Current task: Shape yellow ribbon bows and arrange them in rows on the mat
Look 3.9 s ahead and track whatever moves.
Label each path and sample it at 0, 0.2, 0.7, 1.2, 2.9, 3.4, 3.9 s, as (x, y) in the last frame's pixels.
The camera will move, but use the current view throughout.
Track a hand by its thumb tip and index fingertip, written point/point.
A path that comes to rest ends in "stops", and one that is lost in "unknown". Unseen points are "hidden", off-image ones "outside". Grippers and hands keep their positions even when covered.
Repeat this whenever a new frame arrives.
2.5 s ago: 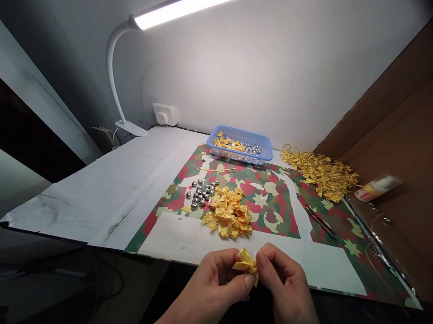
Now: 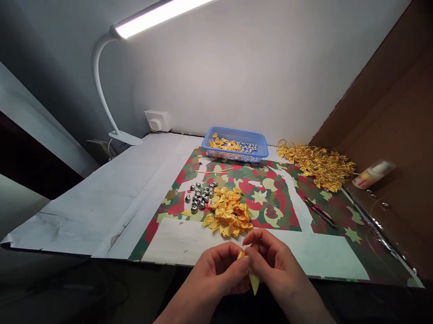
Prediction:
yellow ribbon bow: (251, 273) (252, 268) (252, 259) (253, 258) (279, 175) stops
metal tweezers: (321, 212) (321, 212) (321, 212) (321, 212) (319, 207) (330, 211) (330, 211)
left hand: (250, 252)/(249, 265) (250, 248)/(243, 266) (246, 243)/(247, 260) (245, 238)/(250, 259) unknown
right hand: (245, 244)/(243, 249) (258, 239)/(249, 247) (252, 256)/(255, 279) (256, 253)/(258, 276) (304, 199)/(305, 201) (281, 202)/(278, 208) (253, 208)/(248, 217)

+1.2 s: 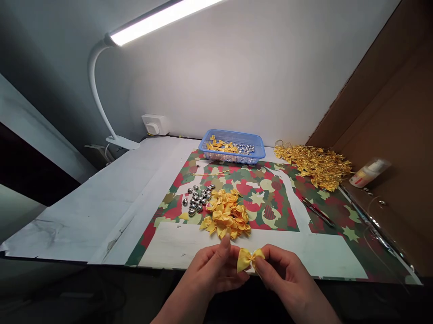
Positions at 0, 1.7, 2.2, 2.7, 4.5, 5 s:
yellow ribbon bow: (250, 259) (277, 175) stops
metal tweezers: (318, 212) (317, 206) (327, 211) stops
right hand: (252, 255)/(255, 278) (302, 199)/(303, 200) (278, 203)/(275, 208) (250, 209)/(246, 219) (252, 242)/(247, 235) (247, 248)/(244, 244)

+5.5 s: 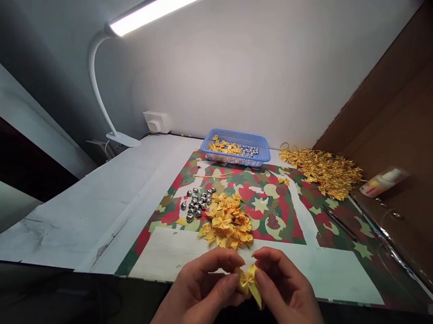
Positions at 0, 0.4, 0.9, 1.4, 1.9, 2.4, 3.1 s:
yellow ribbon bow: (248, 281) (249, 284) (246, 291) (249, 294) (247, 290) (252, 301) (253, 283)
right hand: (257, 266)/(251, 259) (255, 272)/(248, 263) (251, 285)/(248, 255) (257, 277)/(247, 261) (253, 281)/(248, 276) (255, 278)/(246, 262) (261, 279)/(254, 252)

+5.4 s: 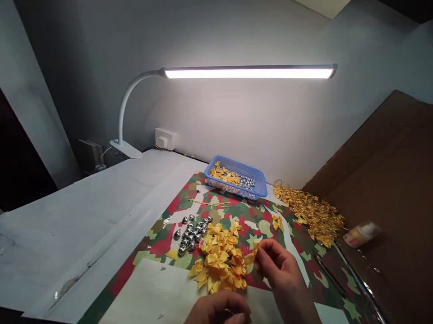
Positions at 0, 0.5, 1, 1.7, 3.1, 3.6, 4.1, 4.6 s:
yellow ribbon bow: (253, 255) (269, 317) outside outside outside outside outside outside
right hand: (258, 247)/(256, 258) (285, 305)/(274, 320) (282, 323)/(268, 313) (282, 323)/(265, 299) outside outside outside outside

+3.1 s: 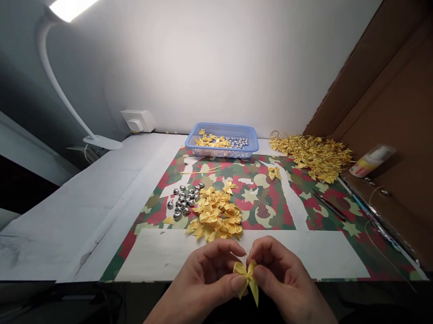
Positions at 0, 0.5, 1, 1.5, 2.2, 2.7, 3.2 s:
yellow ribbon bow: (247, 278) (245, 274) (245, 281) (242, 297) (243, 290) (244, 283) (236, 284)
left hand: (249, 275)/(246, 256) (246, 274)/(247, 263) (236, 275)/(238, 289) (245, 286)/(240, 297) (254, 287)/(244, 283) (246, 285)/(241, 260) (240, 285)/(243, 248)
right hand: (257, 264)/(252, 267) (248, 267)/(244, 264) (250, 275)/(249, 283) (252, 288)/(253, 297) (248, 274)/(247, 276) (253, 262)/(243, 256) (244, 280)/(226, 255)

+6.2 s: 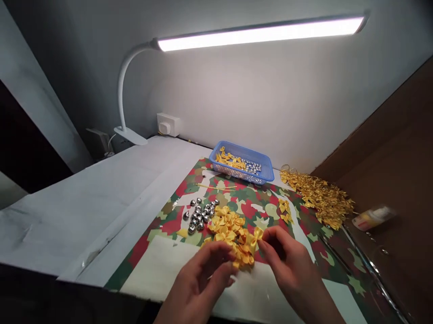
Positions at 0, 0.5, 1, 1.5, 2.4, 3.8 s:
yellow ribbon bow: (254, 239) (262, 293) (259, 306) (256, 304) (251, 309) (261, 304)
left hand: (238, 259)/(239, 251) (261, 286)/(261, 266) (252, 294)/(255, 315) (246, 302)/(253, 320) (256, 313)/(254, 285) (267, 294)/(259, 272)
right hand: (260, 237)/(262, 250) (275, 281)/(263, 261) (265, 290)/(256, 273) (265, 300)/(263, 319) (265, 305)/(263, 322) (272, 277)/(270, 318)

